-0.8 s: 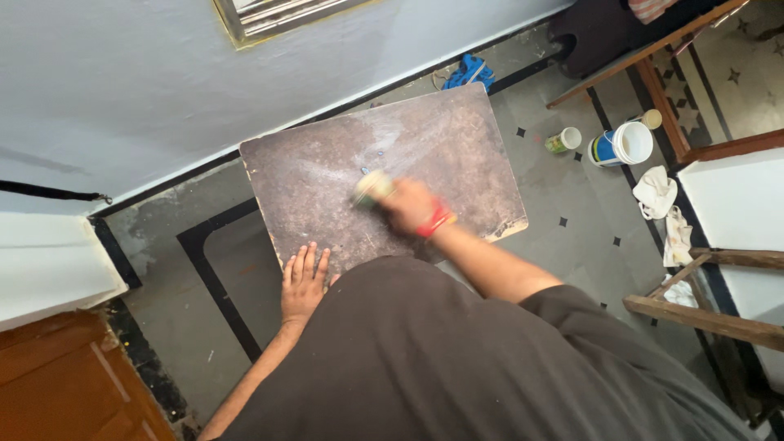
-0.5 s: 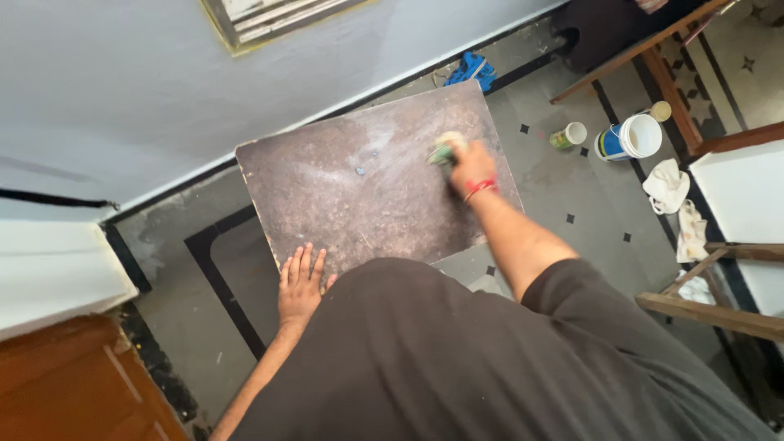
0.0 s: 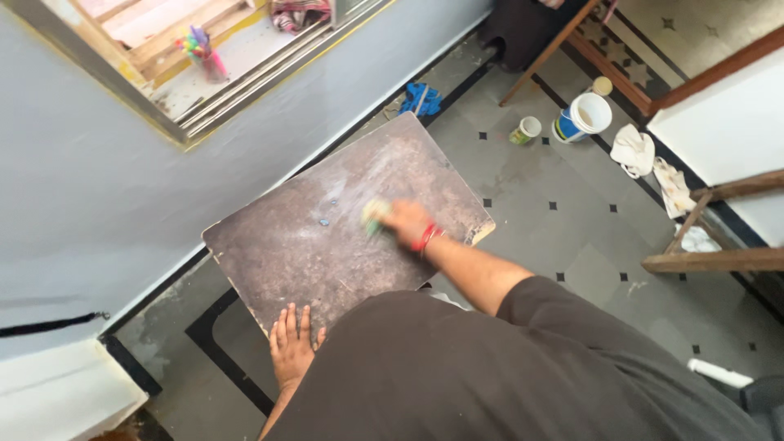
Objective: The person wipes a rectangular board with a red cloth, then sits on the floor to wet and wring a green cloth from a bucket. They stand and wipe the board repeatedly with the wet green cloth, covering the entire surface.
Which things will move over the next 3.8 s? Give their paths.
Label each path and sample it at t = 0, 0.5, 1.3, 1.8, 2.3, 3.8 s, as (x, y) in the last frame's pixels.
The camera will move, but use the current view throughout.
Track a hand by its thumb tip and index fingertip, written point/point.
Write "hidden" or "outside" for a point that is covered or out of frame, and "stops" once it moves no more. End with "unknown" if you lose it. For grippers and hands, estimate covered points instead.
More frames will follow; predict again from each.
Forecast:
green and cream cloth: (375, 216) (370, 246) (453, 257) (435, 255) (443, 238) (412, 117)
left hand: (322, 324)/(305, 303) (315, 318)/(298, 299) (304, 283)/(294, 259) unknown
right hand: (398, 226)/(379, 215) (395, 252)/(373, 242) (462, 277)/(455, 255) (451, 268)/(434, 251) (455, 250)/(442, 236) (414, 140)/(414, 125)

